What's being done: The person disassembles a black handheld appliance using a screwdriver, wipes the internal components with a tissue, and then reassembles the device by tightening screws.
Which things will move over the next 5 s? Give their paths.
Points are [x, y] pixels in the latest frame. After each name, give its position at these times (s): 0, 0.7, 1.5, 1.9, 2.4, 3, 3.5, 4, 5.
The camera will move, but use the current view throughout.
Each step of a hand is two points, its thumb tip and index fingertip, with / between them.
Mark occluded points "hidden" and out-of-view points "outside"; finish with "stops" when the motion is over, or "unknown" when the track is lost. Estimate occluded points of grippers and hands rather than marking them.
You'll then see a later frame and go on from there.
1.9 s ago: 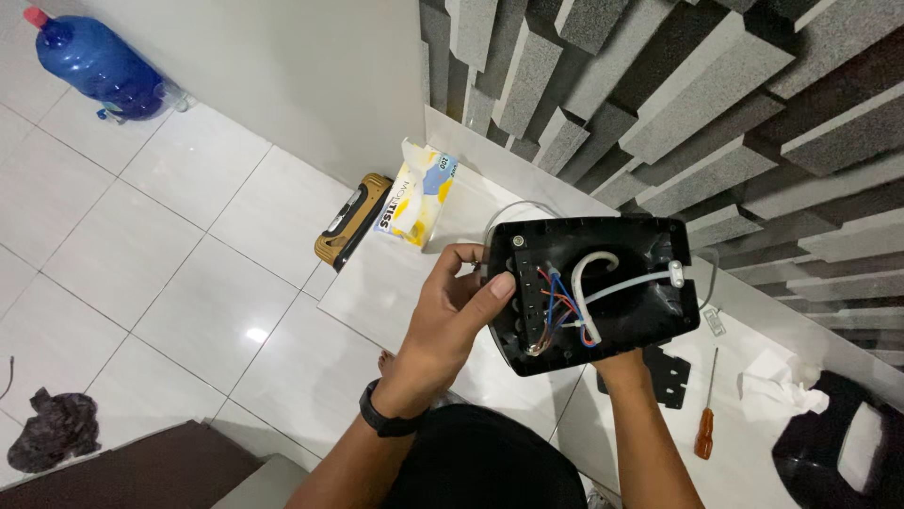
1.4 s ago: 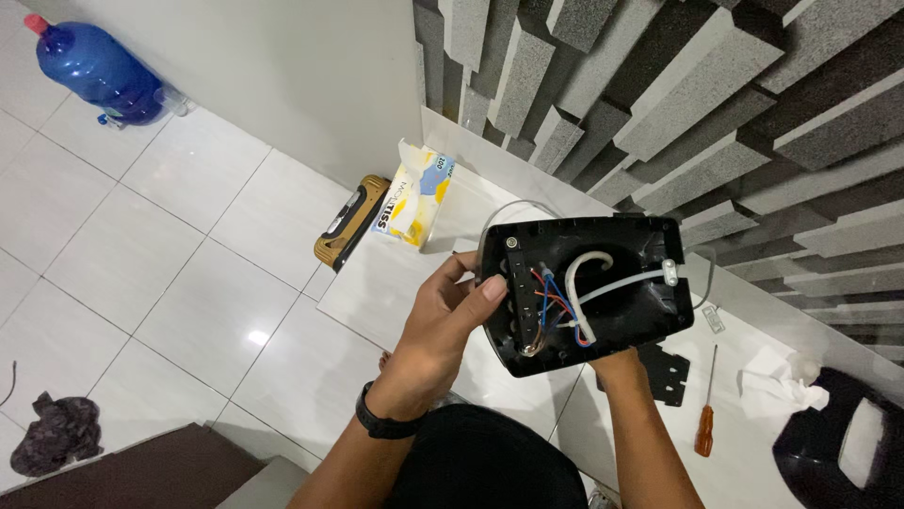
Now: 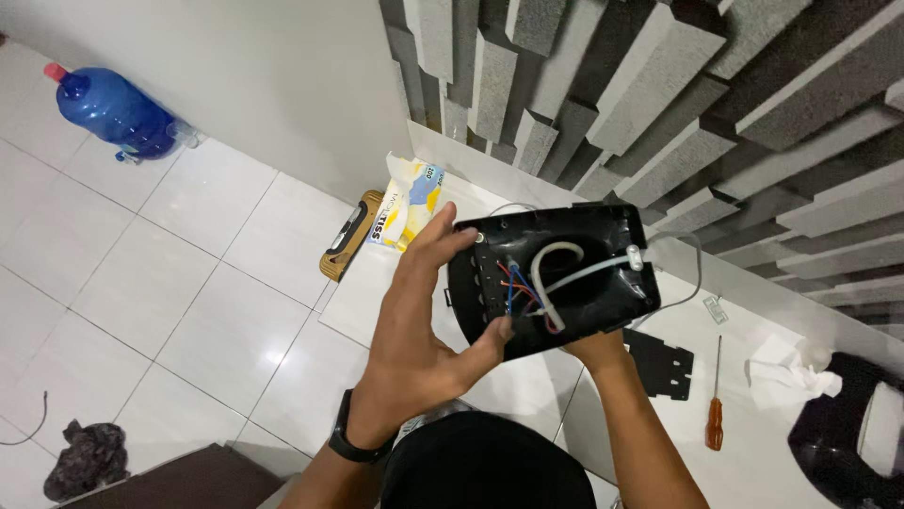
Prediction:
black fan body with motor and stand: [554, 280] [544, 291] [549, 282] [561, 259] [571, 207] [554, 198] stops
white tissue sheet: hidden hidden hidden hidden hidden hidden hidden [397, 217] [551, 274]
brown power plug on grey cord: hidden hidden [697, 305] [684, 290] [663, 289] [580, 302] [471, 327] [468, 308] [468, 308]
left hand: [503, 327]/[468, 232] [513, 299]/[496, 216] [532, 314]/[519, 213] [541, 342]/[547, 185] [592, 202]/[587, 80] [514, 293]/[431, 178] [411, 293]/[386, 271] [400, 230]/[388, 206] [466, 266]/[440, 194]
right hand: [540, 307]/[538, 279] [530, 309]/[534, 283] [672, 289]/[666, 275] [671, 305]/[691, 245] [657, 308]/[666, 251] [566, 316]/[570, 280] [470, 336]/[467, 318] [463, 316]/[466, 299] [580, 295]/[593, 281]

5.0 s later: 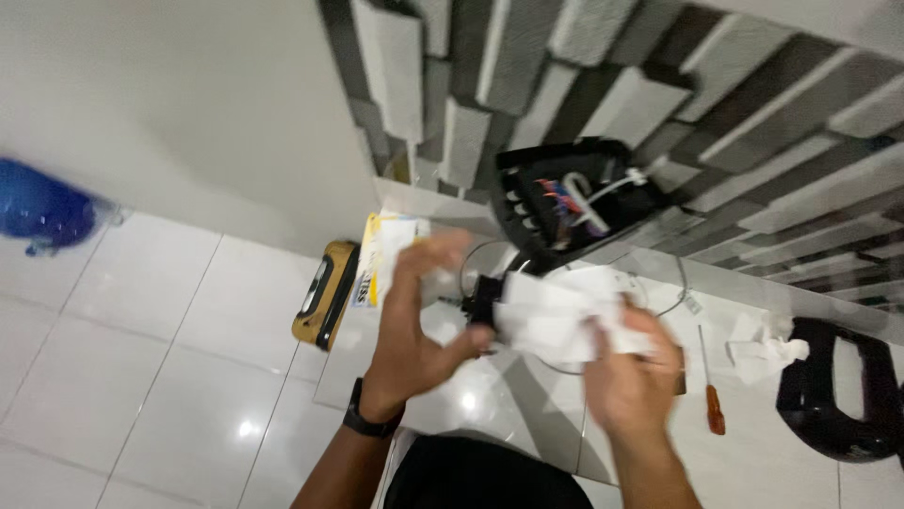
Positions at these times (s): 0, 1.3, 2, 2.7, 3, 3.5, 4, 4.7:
black fan body with motor and stand: [558, 219] [568, 288] [552, 286] [550, 277] [555, 263] [545, 273] [574, 250] [575, 268]
white tissue sheet: [568, 314] [611, 214] [624, 243] [649, 278] [574, 288] [603, 278] [532, 284] [536, 212]
left hand: [495, 331]/[454, 260] [557, 376]/[508, 250] [556, 374]/[510, 246] [558, 365]/[510, 243] [560, 362]/[507, 240] [560, 360]/[510, 244] [557, 360]/[501, 238] [566, 368]/[477, 228]
right hand: [600, 330]/[613, 316] [637, 203]/[624, 205] [631, 271]/[612, 259] [684, 300]/[647, 297] [591, 353]/[566, 318] [633, 321]/[613, 313] [562, 354]/[548, 337] [548, 277]/[520, 272]

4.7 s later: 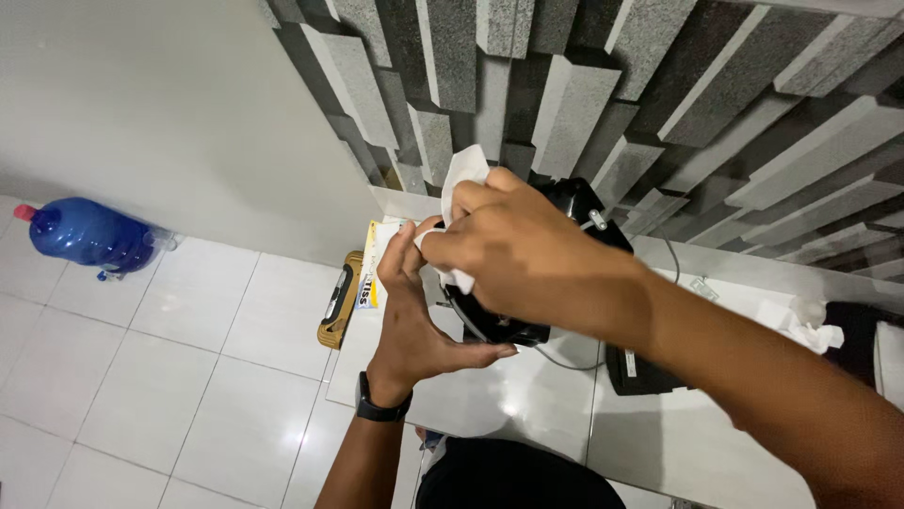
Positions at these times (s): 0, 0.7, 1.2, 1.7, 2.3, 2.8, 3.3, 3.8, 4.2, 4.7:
black fan body with motor and stand: [530, 257] [540, 236] [521, 237] [513, 318] [524, 324] [520, 320] [519, 324] [534, 327] [540, 340] [521, 380]
white tissue sheet: [459, 205] [469, 224] [494, 253] [609, 268] [555, 299] [553, 303] [556, 306] [662, 252] [641, 262] [617, 301]
left hand: [511, 350]/[406, 224] [525, 335]/[432, 228] [522, 327]/[420, 228] [520, 416]/[426, 302] [522, 426]/[442, 317] [522, 413]/[438, 313] [523, 419]/[441, 315] [510, 413]/[443, 314] [508, 438]/[413, 300] [532, 419]/[443, 343]
right hand: [477, 264]/[449, 261] [448, 279]/[419, 275] [492, 329]/[467, 287] [618, 327]/[603, 322] [555, 430]/[589, 363] [594, 365]/[577, 338] [562, 386]/[598, 368] [687, 235]/[705, 238] [609, 274]/[589, 264] [586, 314]/[579, 298]

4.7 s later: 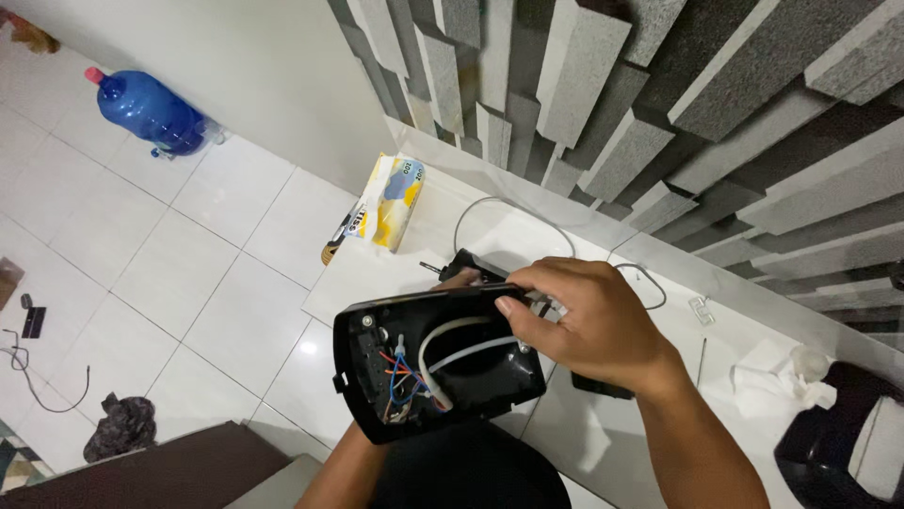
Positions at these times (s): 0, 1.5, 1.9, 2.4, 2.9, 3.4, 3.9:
black fan body with motor and stand: [441, 353] [465, 327] [480, 310] [493, 301] [501, 264] [447, 241] [446, 232]
white tissue sheet: [548, 304] [634, 297] [694, 319] [602, 307] [656, 327] [575, 284] [575, 284]
left hand: [454, 393]/[396, 296] [450, 326]/[445, 287] [452, 305]/[464, 285] [482, 323]/[487, 291] [481, 300]/[490, 274] [488, 291]/[489, 258] [514, 277]/[512, 252]
right hand: [502, 308]/[507, 290] [596, 288]/[592, 261] [679, 310]/[703, 306] [579, 312]/[591, 297] [666, 311]/[679, 308] [628, 340]/[649, 315] [592, 426]/[600, 346]

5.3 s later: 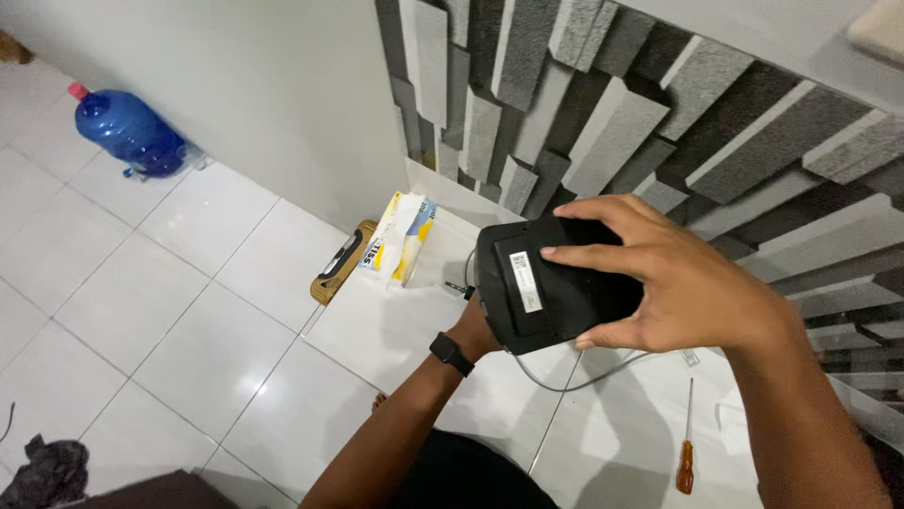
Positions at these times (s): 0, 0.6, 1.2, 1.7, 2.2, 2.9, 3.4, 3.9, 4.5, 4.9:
black fan body with motor and stand: [530, 286] [532, 280] [536, 275] [562, 272] [612, 314] [624, 348] [619, 346] [616, 348] [583, 326] [556, 319]
black cover plate with white label: [562, 283] [563, 275] [568, 267] [598, 267] [735, 340] [784, 408] [769, 394] [778, 400] [708, 398] [632, 395]
left hand: [541, 316]/[541, 272] [538, 318]/[539, 284] [546, 315]/[546, 281] [552, 303]/[554, 273] [583, 328]/[603, 291] [580, 334]/[614, 324] [569, 358]/[582, 300] [501, 308]/[486, 298] [495, 308]/[478, 243] [531, 322]/[532, 228]
right hand: [583, 362]/[544, 263] [589, 350]/[545, 254] [557, 347]/[526, 254] [568, 324]/[554, 237] [659, 352]/[725, 313] [693, 397]/[778, 395] [691, 389]/[763, 386] [706, 396]/[738, 399] [674, 392]/[690, 386] [634, 398]/[629, 376]

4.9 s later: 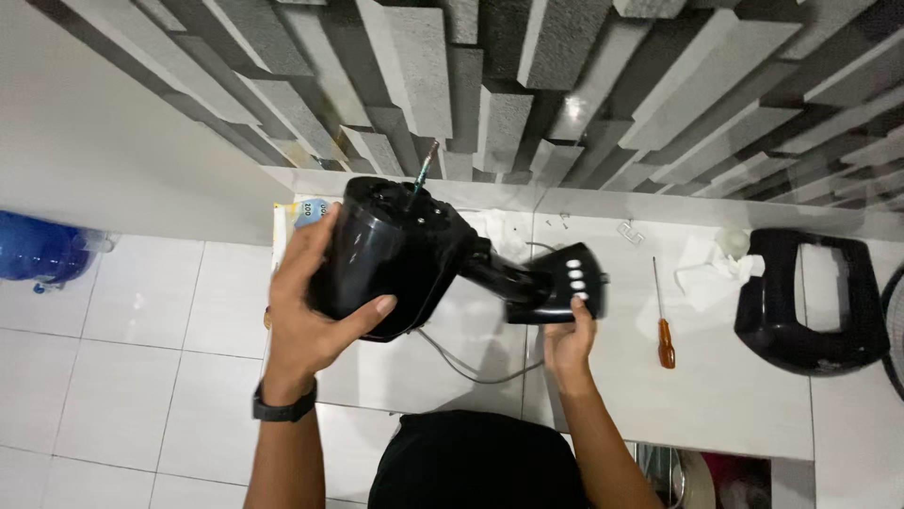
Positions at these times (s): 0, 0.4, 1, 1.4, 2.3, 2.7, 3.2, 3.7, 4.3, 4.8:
black fan body with motor and stand: [452, 266] [420, 265] [431, 255] [413, 241] [407, 241] [414, 230] [439, 224] [426, 209] [434, 209] [448, 213]
left hand: [392, 301]/[342, 204] [385, 326]/[366, 205] [408, 316]/[423, 194] [378, 298]/[392, 184] [313, 282]/[324, 195] [325, 249]/[344, 161] [351, 228]/[383, 125] [317, 207]/[365, 140] [312, 168]/[377, 136] [326, 204]/[368, 162]
right hand: [575, 296]/[566, 275] [509, 308]/[508, 300] [478, 310]/[504, 320] [474, 308]/[508, 321] [439, 292]/[453, 261] [442, 286]/[453, 263] [438, 278]/[452, 265] [426, 263]/[436, 227] [428, 250]/[431, 231] [436, 247]/[445, 226]

